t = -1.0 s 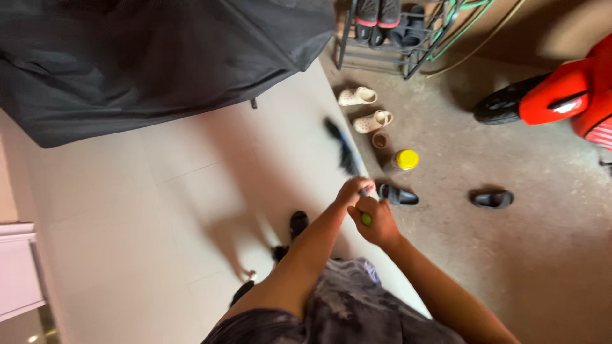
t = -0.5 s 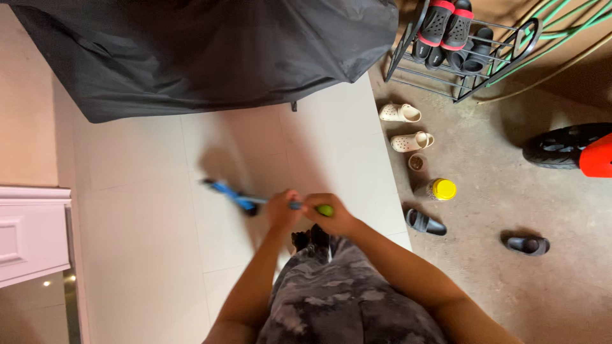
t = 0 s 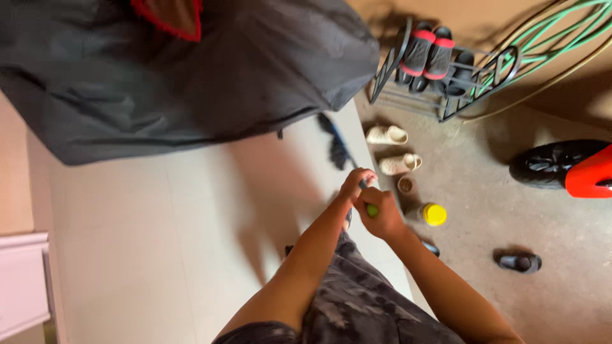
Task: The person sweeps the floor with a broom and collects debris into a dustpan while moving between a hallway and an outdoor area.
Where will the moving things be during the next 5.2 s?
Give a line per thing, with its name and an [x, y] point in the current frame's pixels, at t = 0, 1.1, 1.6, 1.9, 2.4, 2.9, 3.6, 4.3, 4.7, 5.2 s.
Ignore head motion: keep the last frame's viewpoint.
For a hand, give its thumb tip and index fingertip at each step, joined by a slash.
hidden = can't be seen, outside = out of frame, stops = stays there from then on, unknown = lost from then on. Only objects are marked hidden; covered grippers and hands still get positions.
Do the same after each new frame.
blue broom with green handle tip: [352, 161] [435, 191] outside outside outside outside outside outside stops
left hand: [372, 182]/[373, 177] [450, 245]/[449, 246] outside outside outside outside outside outside outside outside
right hand: [355, 198]/[361, 205] [501, 266]/[480, 270] outside outside outside outside outside outside outside outside

